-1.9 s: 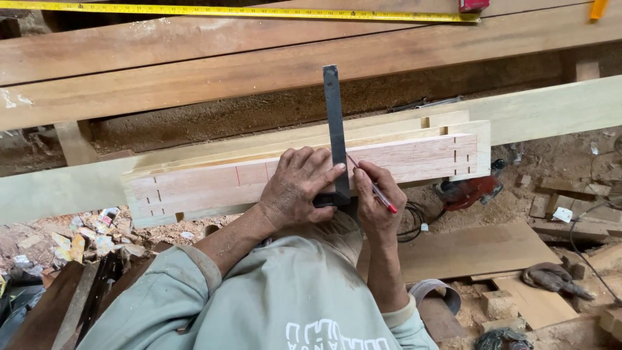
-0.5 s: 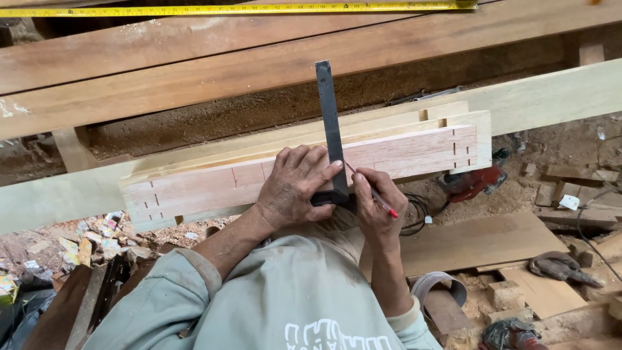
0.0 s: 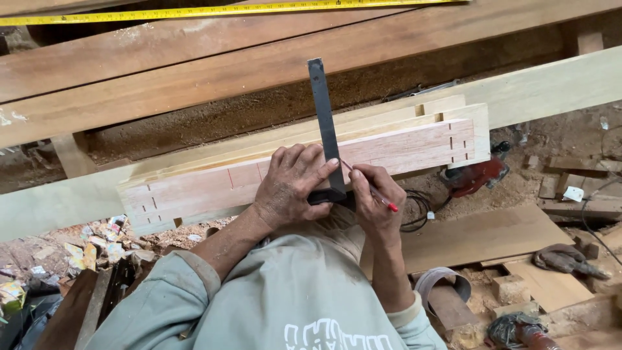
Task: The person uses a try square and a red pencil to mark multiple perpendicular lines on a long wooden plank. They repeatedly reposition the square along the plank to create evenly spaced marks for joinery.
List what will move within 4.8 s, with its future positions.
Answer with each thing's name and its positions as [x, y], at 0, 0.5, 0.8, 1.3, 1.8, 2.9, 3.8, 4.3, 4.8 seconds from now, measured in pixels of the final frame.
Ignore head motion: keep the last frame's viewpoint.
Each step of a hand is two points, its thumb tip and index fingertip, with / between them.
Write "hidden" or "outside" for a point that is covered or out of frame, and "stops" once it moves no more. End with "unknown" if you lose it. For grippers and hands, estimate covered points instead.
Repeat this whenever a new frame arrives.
dark metal try square: [329, 142] [328, 142] [329, 142] [330, 142] [327, 143] [327, 142] [329, 141] [327, 143] [357, 136]
red pencil: [370, 187] [366, 198] [363, 186] [364, 186] [374, 193] [373, 173] [373, 195] [358, 191] [394, 189]
left hand: [329, 203]/[338, 160] [326, 205]/[336, 164] [327, 204]/[338, 163] [328, 204]/[338, 162] [327, 204]/[335, 164] [328, 203]/[336, 162] [329, 204]/[336, 163] [326, 205]/[334, 167] [354, 198]/[365, 160]
right hand: [354, 171]/[353, 169] [348, 193]/[341, 193] [341, 193]/[338, 190] [341, 193]/[339, 189] [363, 189]/[358, 186] [356, 154]/[355, 155] [360, 178]/[356, 183] [338, 195]/[333, 193] [367, 188]/[368, 183]

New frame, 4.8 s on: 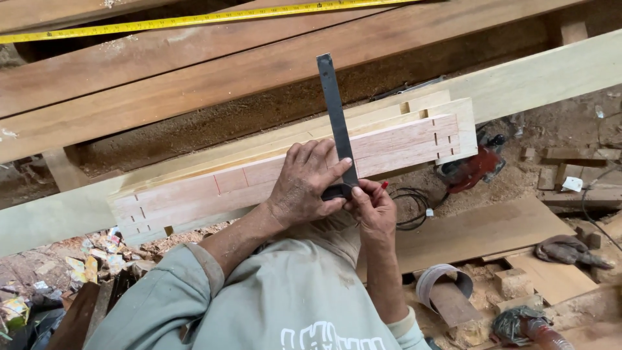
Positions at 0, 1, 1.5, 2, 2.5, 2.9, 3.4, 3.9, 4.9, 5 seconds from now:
red pencil: [382, 188] [384, 188] [398, 188] [395, 164] [391, 160] [394, 174] [391, 161] [415, 189] [381, 190] [382, 190]
right hand: [355, 188]/[356, 183] [357, 188]/[357, 180] [385, 184]/[379, 177] [379, 152]/[380, 150] [374, 146]/[373, 146] [374, 159]/[373, 162] [374, 146]/[373, 149] [386, 168]/[378, 182] [356, 192]/[352, 188] [357, 191]/[353, 188]

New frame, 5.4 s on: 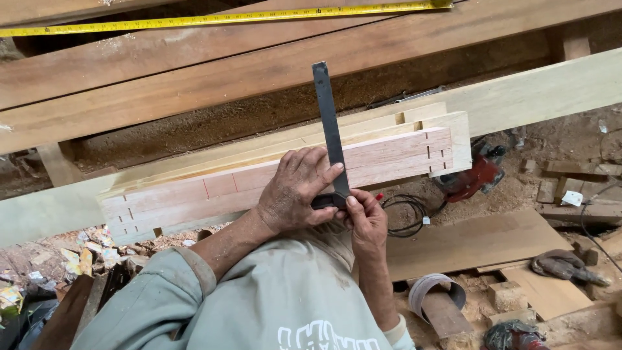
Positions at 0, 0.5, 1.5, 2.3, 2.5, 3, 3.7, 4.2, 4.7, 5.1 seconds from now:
dark metal try square: [333, 145] [334, 143] [335, 144] [333, 144] [333, 144] [333, 143] [327, 134] [356, 144] [292, 158] [323, 169]
red pencil: [377, 198] [377, 198] [377, 199] [386, 190] [377, 185] [371, 182] hidden hidden hidden [346, 233]
left hand: [335, 208]/[343, 165] [335, 207]/[344, 164] [334, 207]/[343, 163] [334, 207]/[341, 164] [334, 207]/[341, 164] [334, 206]/[341, 163] [325, 203]/[333, 161] [309, 207]/[310, 164] [154, 180]/[149, 161] [196, 218]/[174, 179]
right hand: [352, 198]/[347, 193] [351, 198]/[348, 192] [349, 198]/[348, 191] [377, 172]/[370, 165] [362, 165]/[364, 158] [354, 161]/[356, 155] [370, 188]/[366, 209] [362, 199]/[363, 194] [301, 219]/[304, 209] [318, 229]/[322, 222]

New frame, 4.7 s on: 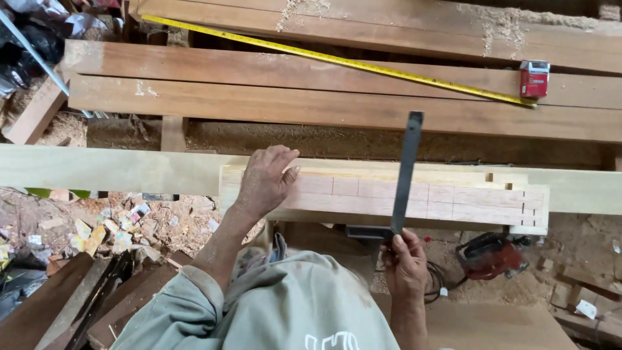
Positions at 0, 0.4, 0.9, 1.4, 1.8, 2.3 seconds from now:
dark metal try square: [403, 185] [434, 200] [453, 209] [516, 244] [531, 290] [576, 269]
red pencil: hidden [445, 261] [463, 270] [497, 298] [494, 330] [545, 313]
left hand: [296, 169]/[297, 152] [320, 211]/[314, 172] [321, 221]/[324, 179] [322, 219]/[323, 175] [326, 219]/[326, 177] [311, 121]/[302, 103]
right hand: [398, 240]/[401, 232] [416, 252]/[419, 247] [435, 259]/[440, 259] [480, 281]/[484, 281] [494, 312]/[498, 316] [530, 290]/[539, 291]

